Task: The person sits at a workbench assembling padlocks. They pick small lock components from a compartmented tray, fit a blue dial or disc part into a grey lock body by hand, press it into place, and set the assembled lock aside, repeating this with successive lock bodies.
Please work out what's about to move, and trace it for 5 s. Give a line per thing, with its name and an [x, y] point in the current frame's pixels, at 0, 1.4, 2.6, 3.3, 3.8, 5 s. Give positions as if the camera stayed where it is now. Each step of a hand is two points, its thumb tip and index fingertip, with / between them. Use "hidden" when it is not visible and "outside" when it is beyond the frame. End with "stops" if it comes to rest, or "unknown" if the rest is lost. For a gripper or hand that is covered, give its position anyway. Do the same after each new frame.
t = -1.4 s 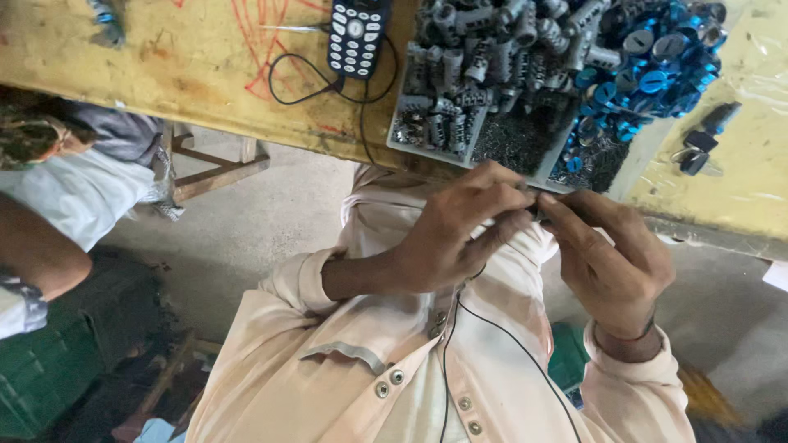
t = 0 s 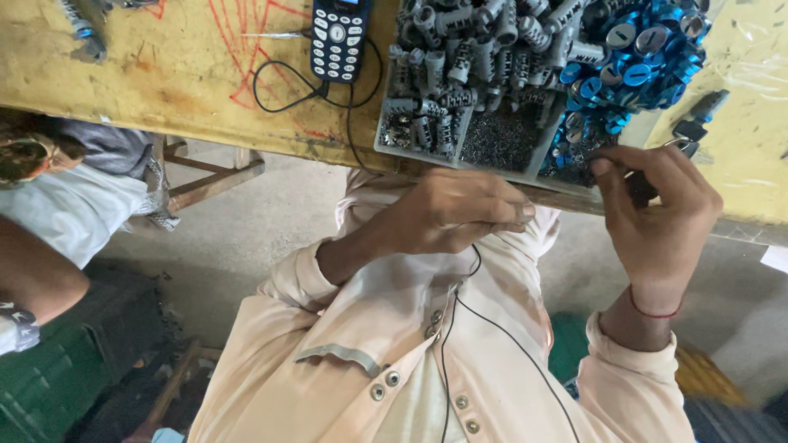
key bunch with a lock cylinder on it: [692, 127] [692, 127] [692, 127] [692, 127] [689, 148] [561, 223]
grey lock cylinder: hidden hidden [529, 189] hidden hidden [514, 231]
blue lock cap: hidden hidden [544, 193] [526, 200] [512, 205] [528, 236]
left hand: [506, 226]/[523, 219] [496, 223]/[524, 212] [509, 205]/[518, 197] [546, 238]/[559, 205] [507, 212]/[520, 184] [518, 244]/[532, 216]
right hand: [601, 162]/[610, 156] [605, 139]/[611, 139] [549, 210]/[542, 181] [548, 218]/[578, 181] [674, 167]/[716, 157] [564, 240]/[601, 234]

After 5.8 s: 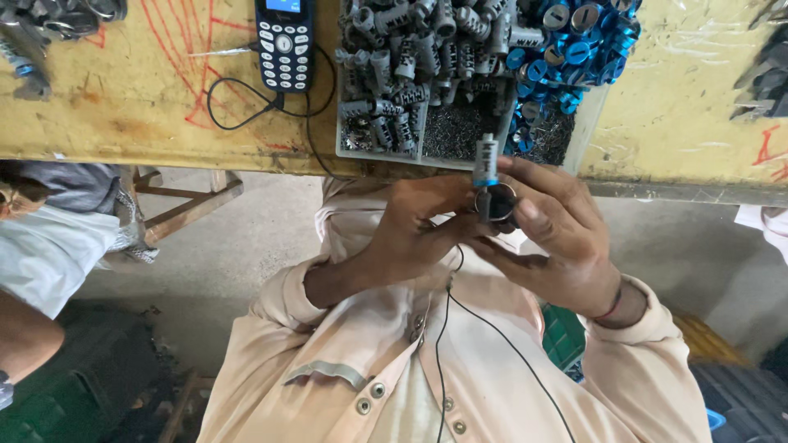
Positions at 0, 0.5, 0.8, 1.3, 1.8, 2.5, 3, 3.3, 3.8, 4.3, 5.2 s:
left hand: [487, 223]/[497, 210] [434, 356]/[481, 339] [467, 373]/[497, 371] [449, 354]/[510, 364] [467, 310]/[502, 294] [461, 280]/[474, 265] [464, 283]/[472, 267] [461, 293]/[485, 284] [463, 300]/[480, 291] [453, 313]/[479, 303] [450, 291]/[471, 276]
right hand: [469, 244]/[520, 195] [602, 192]/[613, 163] [589, 186]/[590, 181] [492, 275]/[460, 242] [495, 302]/[488, 283] [486, 263]/[482, 252] [486, 255]/[483, 243] [496, 260]/[489, 253] [504, 284]/[488, 265] [496, 288]/[489, 277] [492, 268]/[485, 253]

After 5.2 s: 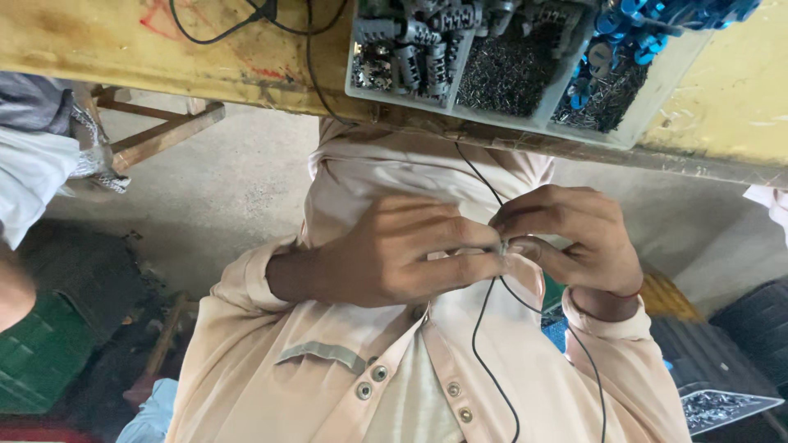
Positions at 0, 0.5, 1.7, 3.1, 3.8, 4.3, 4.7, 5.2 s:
tiny metal lock shutter piece: hidden hidden hidden hidden hidden [525, 120] [517, 139] [520, 121]
left hand: [471, 273]/[501, 262] [475, 261]/[499, 247] [448, 207]/[477, 171] [363, 112]/[379, 82] [461, 130]/[475, 109] [504, 123]/[514, 98] [501, 136]/[514, 120] [502, 128]/[508, 96]
right hand: [513, 244]/[510, 228] [510, 230]/[510, 218] [559, 171]/[558, 163] [510, 102]/[520, 82] [524, 95]/[529, 80] [542, 122]/[536, 120] [523, 140]/[532, 127] [528, 133]/[538, 116]

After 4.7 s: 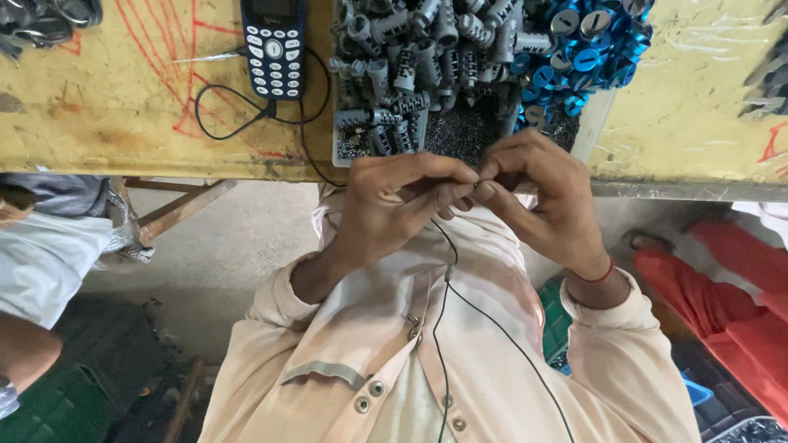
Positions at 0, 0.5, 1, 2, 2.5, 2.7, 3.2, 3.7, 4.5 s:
grey lock cylinder: hidden hidden hidden hidden hidden hidden hidden [490, 103] [485, 209]
tiny metal lock shutter piece: [477, 186] [475, 172] [472, 185] [485, 203] [487, 213] [479, 215] [460, 219] [471, 232] [473, 208]
left hand: [462, 185]/[469, 172] [461, 179]/[461, 155] [464, 190]/[467, 177] [471, 204]/[478, 196] [472, 215]/[479, 201] [467, 217]/[475, 210] [451, 221]/[458, 215] [461, 234]/[465, 227] [466, 217]/[458, 210]
right hand: [484, 186]/[489, 175] [486, 180]/[492, 166] [528, 161]/[538, 153] [493, 214]/[501, 202] [490, 221]/[497, 212] [484, 221]/[483, 215] [501, 145]/[503, 122] [488, 116]/[500, 106] [492, 207]/[494, 187]

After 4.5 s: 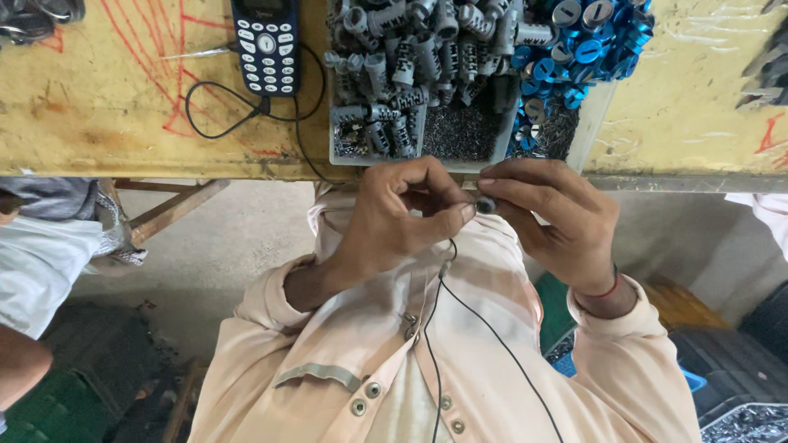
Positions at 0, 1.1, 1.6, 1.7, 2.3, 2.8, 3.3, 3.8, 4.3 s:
grey lock cylinder: [485, 206] [471, 213] [490, 204] [490, 203] hidden hidden [477, 226] [468, 214] hidden
blue lock cap: hidden hidden [504, 208] [502, 204] [478, 219] [479, 198] [491, 230] [481, 214] [479, 213]
pair of black-headed keys: hidden hidden hidden hidden hidden outside [753, 60] [649, 143] [555, 218]
left hand: [467, 214]/[457, 206] [474, 228]/[479, 206] [473, 222]/[488, 205] [476, 217]/[478, 211] [484, 230]/[495, 201] [488, 211]/[499, 184] [495, 243]/[510, 215] [469, 222]/[498, 189] [469, 222]/[487, 192]
right hand: [492, 203]/[494, 183] [543, 143]/[549, 128] [535, 203]/[537, 176] [519, 208]/[520, 195] [578, 165]/[565, 138] outside outside/[770, 61] [517, 224]/[514, 206] [539, 211]/[538, 176]

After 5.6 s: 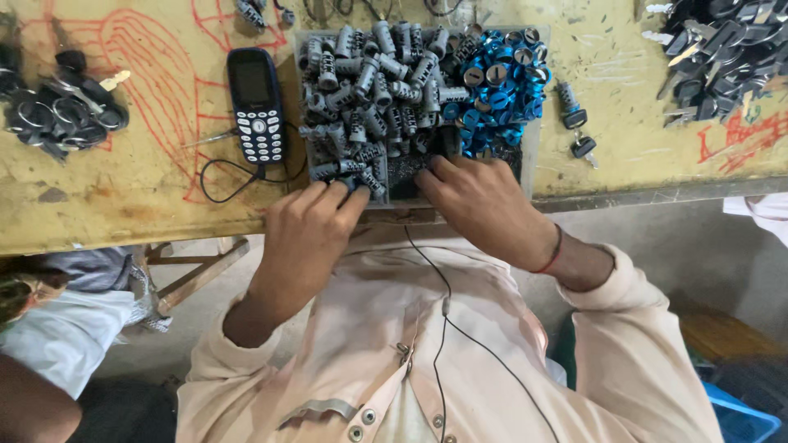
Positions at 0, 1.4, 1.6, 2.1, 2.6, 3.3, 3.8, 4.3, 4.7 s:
left hand: [347, 220]/[361, 192] [322, 221]/[338, 196] [322, 217]/[335, 195] [316, 212]/[321, 192] [308, 221]/[326, 182] [336, 205]/[315, 203] [361, 202]/[353, 180] [318, 217]/[326, 194] [321, 210]/[324, 201]
right hand: [443, 201]/[438, 188] [425, 188]/[434, 176] [434, 186]/[438, 174] [436, 184]/[441, 175] [433, 186]/[438, 177] [442, 187]/[446, 176] [452, 184]/[460, 178] [447, 193]/[451, 186] [444, 194]/[451, 187]

